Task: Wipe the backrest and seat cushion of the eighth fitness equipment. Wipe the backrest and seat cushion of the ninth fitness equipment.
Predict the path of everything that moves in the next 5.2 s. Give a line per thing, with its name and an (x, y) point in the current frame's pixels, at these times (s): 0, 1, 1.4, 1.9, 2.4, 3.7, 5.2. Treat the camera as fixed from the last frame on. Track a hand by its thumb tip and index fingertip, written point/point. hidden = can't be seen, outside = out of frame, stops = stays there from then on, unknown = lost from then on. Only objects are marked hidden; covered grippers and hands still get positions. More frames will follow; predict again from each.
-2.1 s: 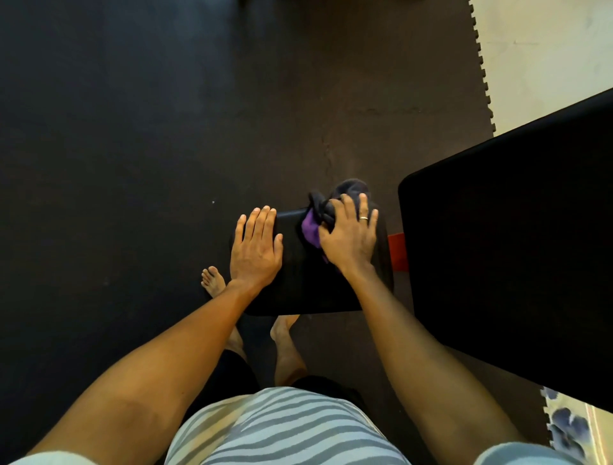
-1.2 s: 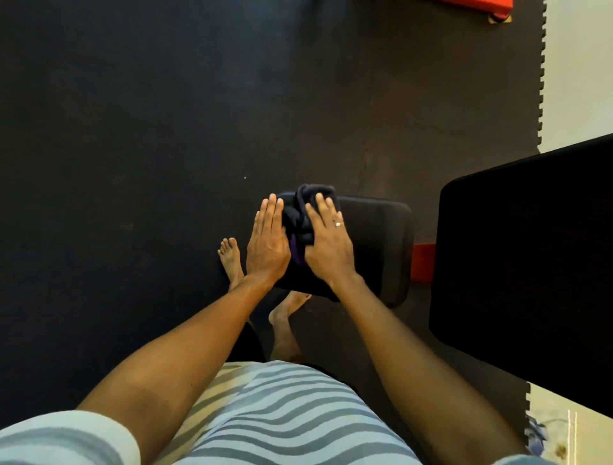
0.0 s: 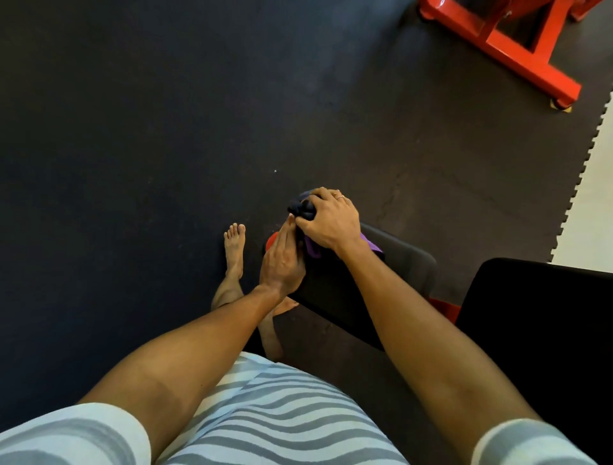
navy and purple cleaning cloth: (321, 222) (366, 254) (355, 278) (313, 267) (292, 259) (299, 80) outside
left hand: (302, 246)/(292, 223) (301, 241)/(293, 213) (303, 246)/(296, 217) (280, 255)/(281, 234) (256, 246)/(264, 230) (244, 17)/(245, 12) outside
right hand: (299, 218)/(307, 206) (342, 257)/(368, 230) (352, 296)/(367, 260) (306, 286)/(322, 247) (268, 282)/(303, 249) (302, 68)/(306, 36) outside

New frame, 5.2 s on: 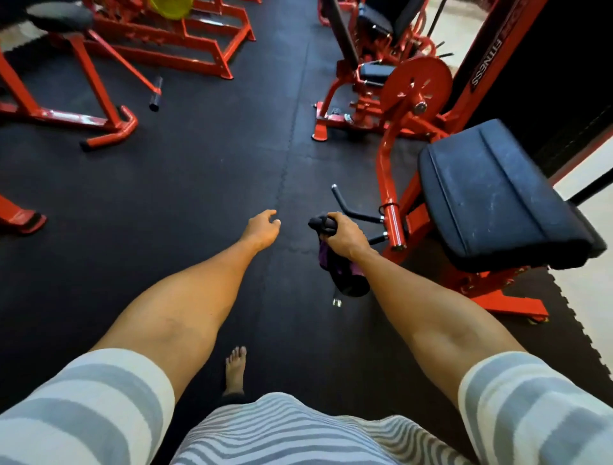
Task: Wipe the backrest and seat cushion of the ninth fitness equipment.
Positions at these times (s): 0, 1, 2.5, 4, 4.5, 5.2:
navy and purple cleaning cloth: (338, 256) (445, 140) (499, 149) (473, 150) (461, 161) (441, 158)
left hand: (278, 217)/(275, 209) (410, 126)/(413, 125) (500, 128)/(514, 128) (475, 136)/(493, 128) (463, 139)/(480, 133) (450, 147)/(467, 139)
right hand: (324, 232)/(324, 215) (443, 141)/(459, 129) (498, 149)/(519, 144) (473, 145)/(494, 145) (463, 158)/(485, 159) (434, 155)/(458, 151)

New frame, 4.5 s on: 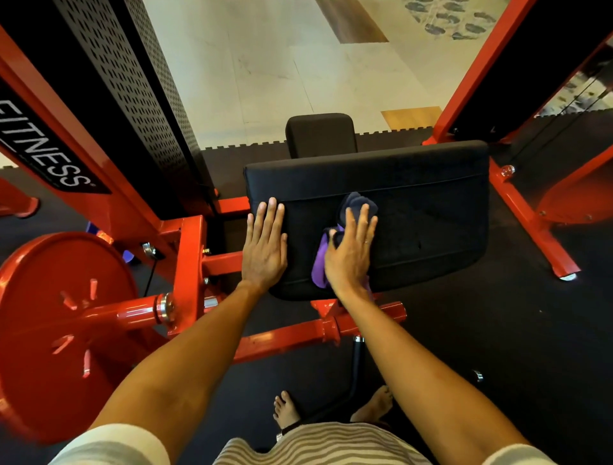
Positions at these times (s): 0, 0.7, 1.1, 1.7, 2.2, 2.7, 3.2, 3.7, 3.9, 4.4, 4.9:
navy and purple cleaning cloth: (345, 242) (329, 270) (364, 268) (364, 277) (368, 266) (358, 257) (378, 225) (390, 207) (384, 221) (375, 204) (402, 184)
left hand: (280, 233)/(276, 206) (288, 254)/(281, 227) (287, 254)/(282, 227) (286, 255)/(280, 228) (285, 256)/(280, 229) (297, 248)/(298, 218) (318, 226)/(312, 196) (321, 225)/(314, 193) (335, 211)/(328, 180) (346, 201)/(339, 171) (360, 192)/(356, 161)
right hand: (329, 237)/(350, 210) (307, 280)/(316, 244) (353, 285)/(361, 247) (367, 297)/(362, 260) (369, 275)/(359, 242) (349, 265)/(348, 230) (360, 231)/(366, 191) (364, 206)/(377, 172) (366, 229)/(377, 192) (364, 214)/(375, 173) (389, 191)/(398, 154)

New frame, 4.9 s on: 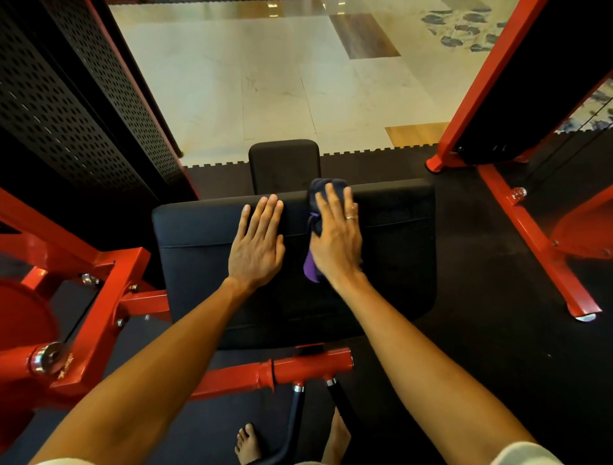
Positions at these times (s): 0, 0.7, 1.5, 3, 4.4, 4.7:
navy and purple cleaning cloth: (326, 227) (303, 247) (317, 308) (340, 314) (371, 331) (378, 325)
left hand: (278, 235)/(273, 202) (279, 235)/(273, 203) (285, 251)/(286, 216) (292, 288)/(312, 265) (335, 291)/(348, 265) (348, 285)/(361, 258)
right hand: (313, 234)/(319, 195) (293, 252)/(307, 217) (320, 305)/(341, 275) (340, 294)/(366, 296) (406, 313)/(423, 333) (399, 307)/(420, 322)

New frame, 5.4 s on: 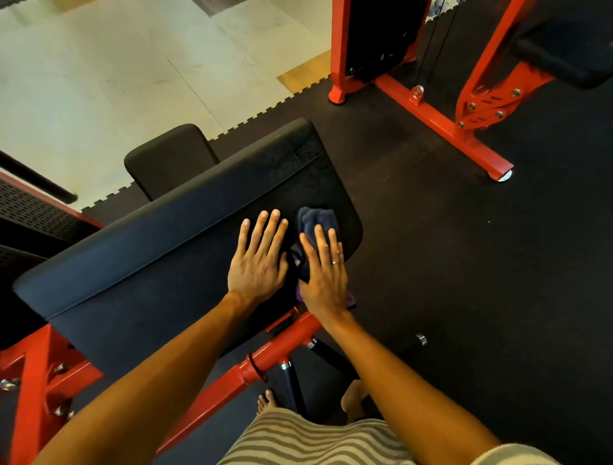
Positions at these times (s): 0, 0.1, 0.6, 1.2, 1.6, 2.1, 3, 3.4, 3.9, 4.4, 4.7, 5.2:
navy and purple cleaning cloth: (318, 251) (334, 237) (325, 241) (311, 222) (280, 181) (275, 176) (316, 184) (326, 171) (333, 189) (341, 208) (356, 229) (326, 163)
left hand: (284, 251)/(278, 219) (284, 250)/(279, 218) (284, 249)/(278, 218) (258, 210)/(243, 179) (259, 209)/(241, 179) (261, 210)/(240, 179) (273, 193)/(259, 161) (295, 166)/(279, 138) stops
right hand: (306, 266)/(312, 232) (323, 256)/(330, 219) (317, 253)/(312, 222) (310, 236)/(294, 201) (271, 203)/(257, 163) (263, 198)/(247, 155) (305, 187)/(308, 145) (308, 125)/(311, 125) (317, 176)/(323, 146) (334, 191)/(337, 176) (345, 195)/(345, 180) (313, 139)/(311, 116)

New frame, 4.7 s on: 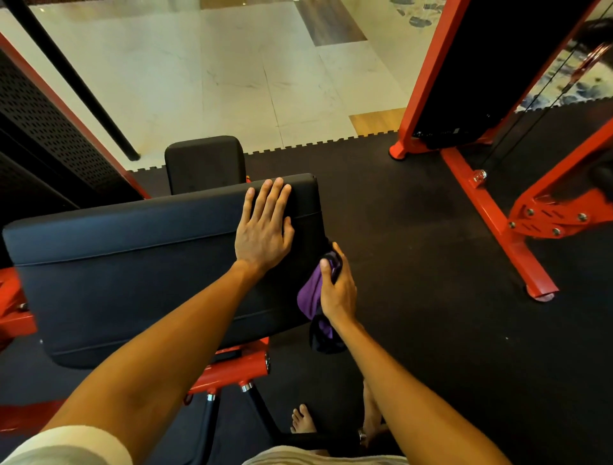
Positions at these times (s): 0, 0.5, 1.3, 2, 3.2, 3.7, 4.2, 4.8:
navy and purple cleaning cloth: (322, 297) (315, 223) (310, 191) (313, 191) (273, 176) (274, 172) (241, 184) (222, 182)
left hand: (285, 218)/(281, 186) (284, 217)/(278, 185) (290, 208)/(275, 185) (290, 203)/(274, 182) (250, 192)/(217, 207) (242, 205)/(215, 213) (244, 196)/(217, 210) (246, 190)/(220, 208)
right hand: (324, 260)/(334, 245) (309, 197)/(320, 174) (296, 168)/(285, 171) (292, 170)/(284, 174) (262, 181)/(236, 177) (277, 180)/(246, 182) (221, 183)/(197, 181) (209, 182)/(191, 187)

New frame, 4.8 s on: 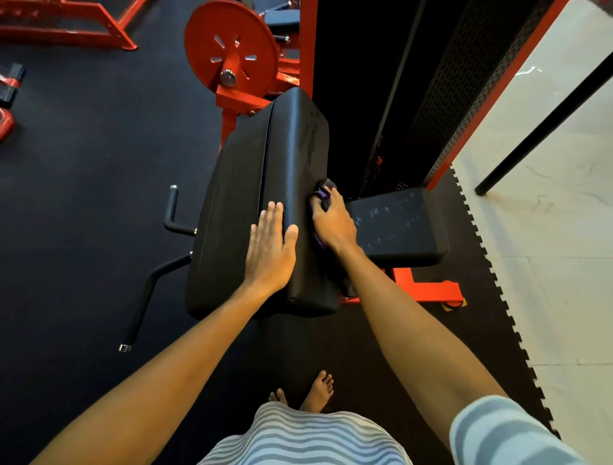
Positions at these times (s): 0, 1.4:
navy and purple cleaning cloth: (328, 216) (319, 180)
left hand: (291, 226)/(277, 203) (293, 210)/(271, 189)
right hand: (313, 197)/(322, 189) (305, 178)/(300, 156)

